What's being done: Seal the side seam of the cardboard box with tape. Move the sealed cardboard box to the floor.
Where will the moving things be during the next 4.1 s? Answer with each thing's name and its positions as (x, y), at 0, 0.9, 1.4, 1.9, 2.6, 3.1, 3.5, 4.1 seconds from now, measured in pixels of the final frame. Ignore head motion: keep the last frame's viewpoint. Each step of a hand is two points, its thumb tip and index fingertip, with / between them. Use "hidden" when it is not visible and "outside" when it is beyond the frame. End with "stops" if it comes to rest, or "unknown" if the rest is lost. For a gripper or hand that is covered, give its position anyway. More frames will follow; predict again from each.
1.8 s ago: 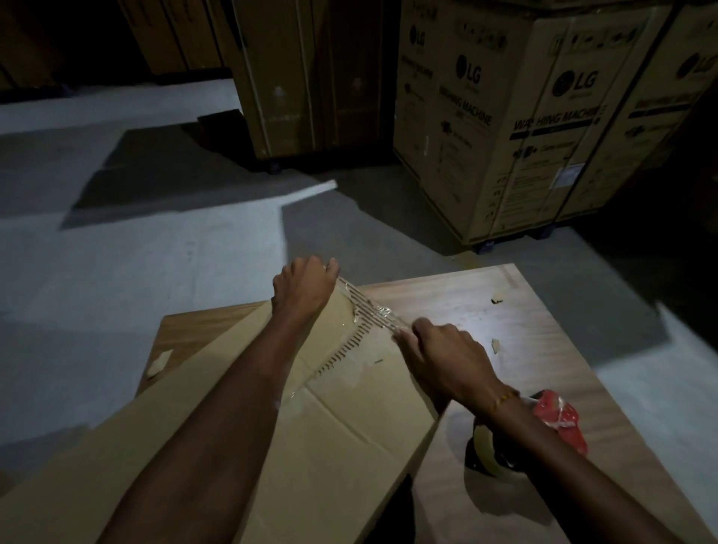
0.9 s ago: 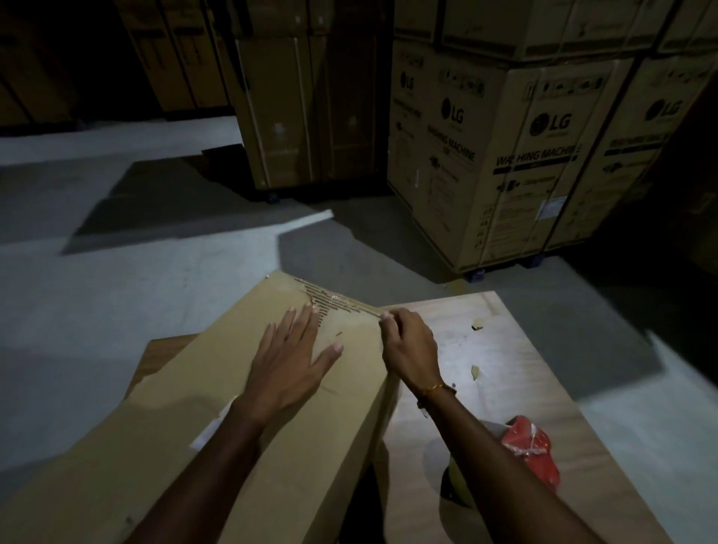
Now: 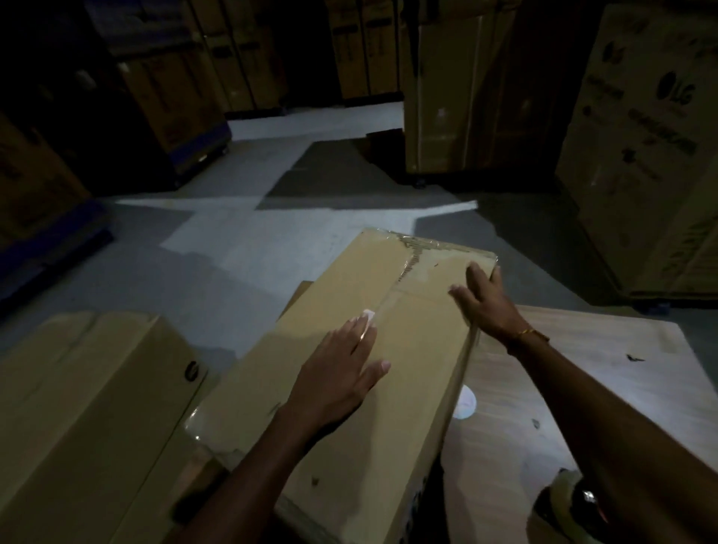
cardboard box with taped seam: (353, 376) (316, 382) (280, 433) (265, 494) outside outside outside outside
left hand: (386, 362)/(375, 321) (315, 402)/(327, 365) (212, 429)/(217, 387) (185, 491)/(197, 448) outside outside outside outside
right hand: (451, 287)/(458, 278) (347, 465)/(403, 428) (302, 534)/(384, 500) outside outside outside outside outside

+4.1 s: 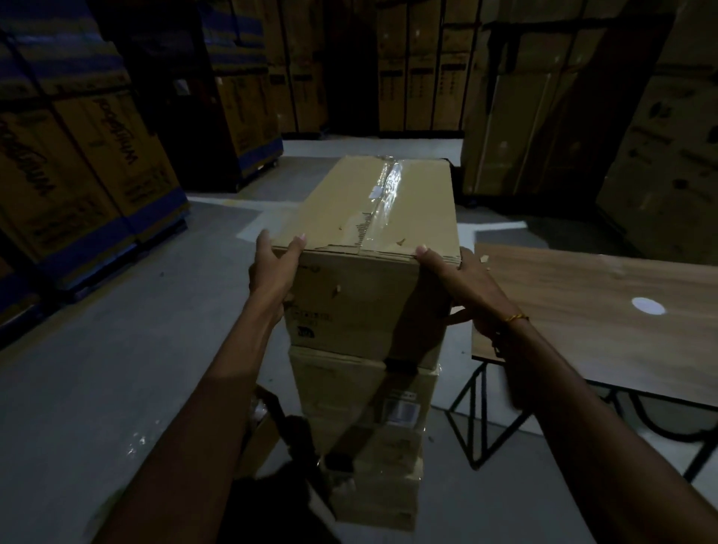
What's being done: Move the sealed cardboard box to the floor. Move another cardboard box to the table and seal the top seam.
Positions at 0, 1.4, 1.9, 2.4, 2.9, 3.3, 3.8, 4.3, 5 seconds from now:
left hand: (301, 231)/(266, 227) outside outside outside outside outside outside outside outside/(658, 276)
right hand: (421, 248)/(440, 252) outside outside outside outside outside unknown

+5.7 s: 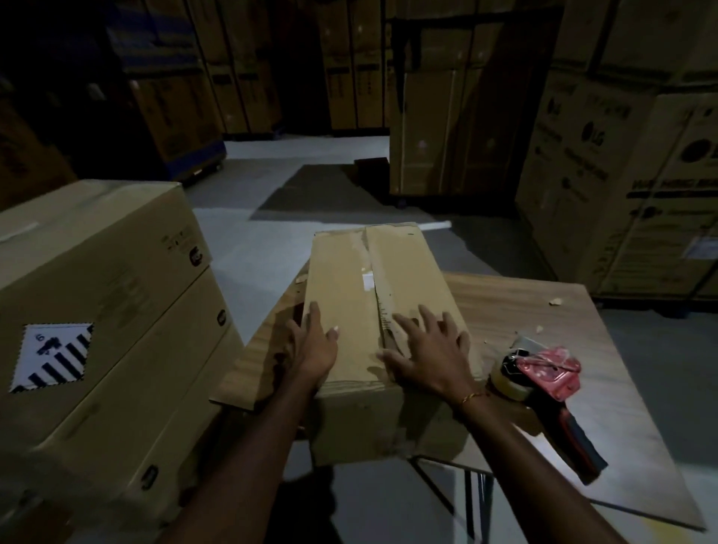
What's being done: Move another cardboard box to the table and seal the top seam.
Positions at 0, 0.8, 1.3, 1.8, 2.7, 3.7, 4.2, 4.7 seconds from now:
cardboard box with worn, creased flaps: (379, 325) (374, 305) (363, 285) (363, 279) (403, 271) (403, 296) (404, 295) (438, 310)
red and black tape dispenser: (544, 387) (544, 387) (544, 387) (534, 377) (557, 351) (415, 198) (402, 203) (414, 201)
left hand: (335, 325)/(311, 301) (393, 313)/(393, 291) (395, 299)/(395, 279) (449, 323)/(461, 288) (514, 280)/(512, 255) (345, 226)/(343, 221) (341, 223)/(343, 218) (358, 241)/(360, 230)
right hand: (380, 350)/(394, 312) (407, 320)/(404, 306) (417, 290)/(422, 292) (496, 370)/(506, 342) (566, 371)/(596, 338) (400, 213)/(419, 199) (380, 212)/(398, 201) (397, 214)/(411, 201)

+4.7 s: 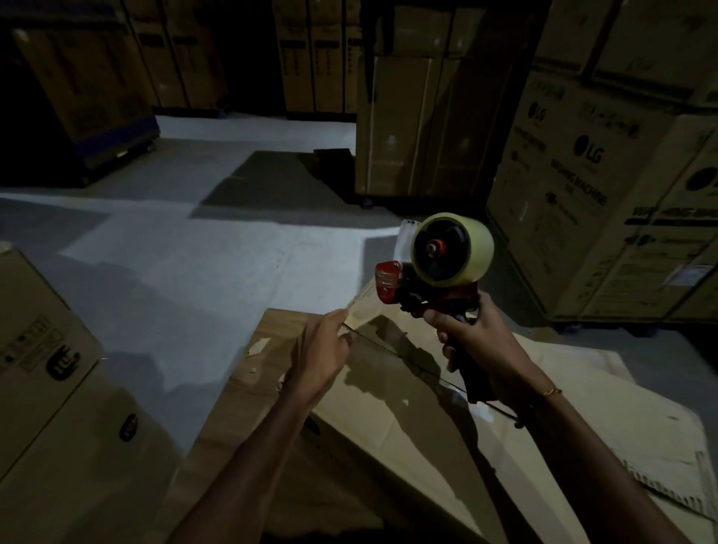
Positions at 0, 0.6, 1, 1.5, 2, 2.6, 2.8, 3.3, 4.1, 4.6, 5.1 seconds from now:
cardboard box with worn, creased flaps: (471, 437) (474, 428) (474, 428) (474, 428) (474, 428) (474, 428) (474, 428) (474, 428) (474, 428) (479, 425) (482, 428)
red and black tape dispenser: (440, 275) (447, 254) (445, 261) (425, 275) (423, 314) (424, 316) (426, 316) (422, 325) (421, 327) (410, 318) (471, 333)
left hand: (349, 331)/(351, 309) (382, 293)/(417, 344) (380, 305)/(385, 303) (351, 312)/(367, 301) (323, 305)/(326, 310) (326, 297)/(327, 305) (330, 303)/(329, 315) (333, 310)/(334, 318) (350, 311)/(343, 328) (347, 319)/(337, 327) (351, 306)/(335, 322)
right hand: (427, 317)/(448, 290) (443, 301)/(463, 271) (446, 313)/(467, 274) (429, 328)/(454, 282) (439, 362)/(447, 314) (439, 365)/(445, 318) (441, 367)/(448, 322) (438, 373)/(447, 321) (438, 376)/(449, 322) (440, 360)/(443, 314) (505, 385)/(501, 338)

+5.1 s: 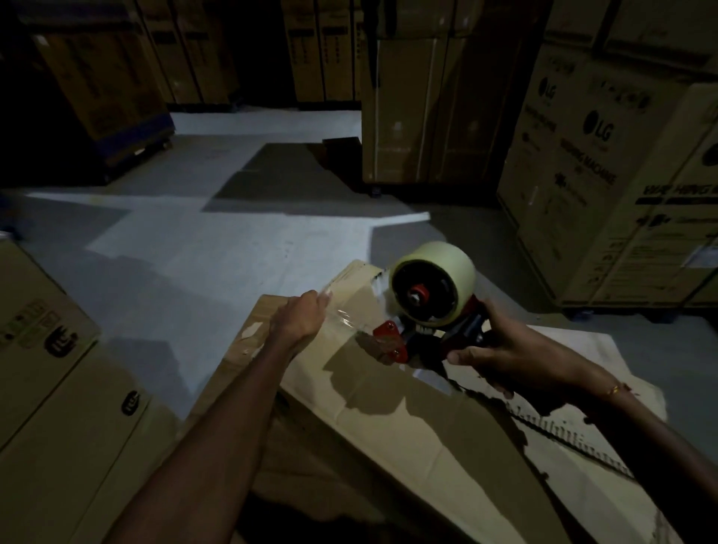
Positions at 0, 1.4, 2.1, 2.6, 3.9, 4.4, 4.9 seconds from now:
cardboard box with worn, creased flaps: (449, 404) (437, 400) (444, 400) (445, 411) (420, 392) (418, 396) (392, 380)
red and black tape dispenser: (432, 311) (405, 320) (422, 328) (443, 339) (483, 357) stops
left hand: (326, 288)/(314, 304) (338, 328)/(325, 289) (358, 321)/(331, 286) (384, 365)/(380, 311) (390, 321)/(369, 292) (406, 368)/(416, 334) (407, 372)/(419, 334)
right hand: (454, 359)/(457, 315) (424, 366)/(439, 321) (448, 375)/(459, 325) (463, 393)/(477, 345) (510, 411)/(521, 358) (509, 413)/(519, 354) (501, 412)/(523, 348)

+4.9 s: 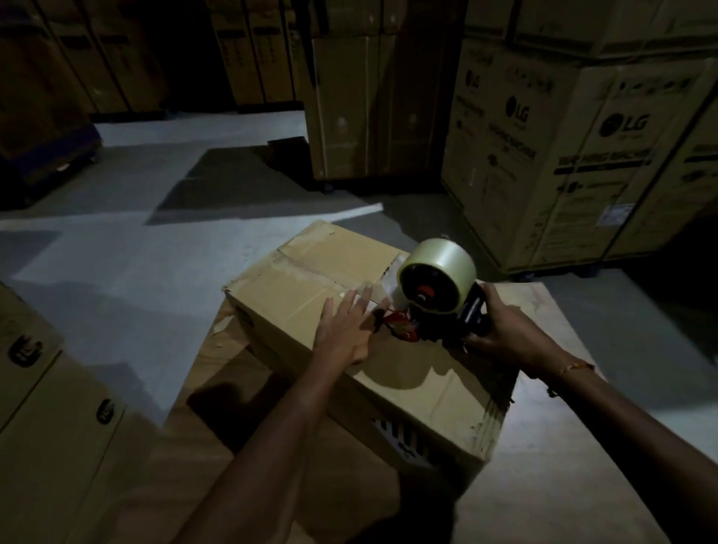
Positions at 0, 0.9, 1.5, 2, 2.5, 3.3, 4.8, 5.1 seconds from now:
cardboard box with worn, creased flaps: (365, 337) (378, 338) (383, 342) (386, 346) (398, 348) (410, 356) (393, 347) (393, 347)
red and black tape dispenser: (434, 297) (469, 313) (491, 321) (524, 330) (543, 335) (589, 362) (567, 351) (558, 354)
left hand: (377, 327)/(383, 294) (398, 312)/(376, 286) (413, 350)/(421, 314) (434, 339)/(430, 312) (442, 375)/(471, 337) (490, 368)/(480, 337) (586, 290)/(559, 289) (570, 301)/(552, 293)
right hand: (456, 339)/(468, 286) (517, 353)/(511, 302) (525, 367)/(530, 323) (574, 379)/(564, 326) (582, 389)/(583, 343) (632, 414)/(628, 361) (625, 393)/(609, 342) (623, 386)/(613, 344)

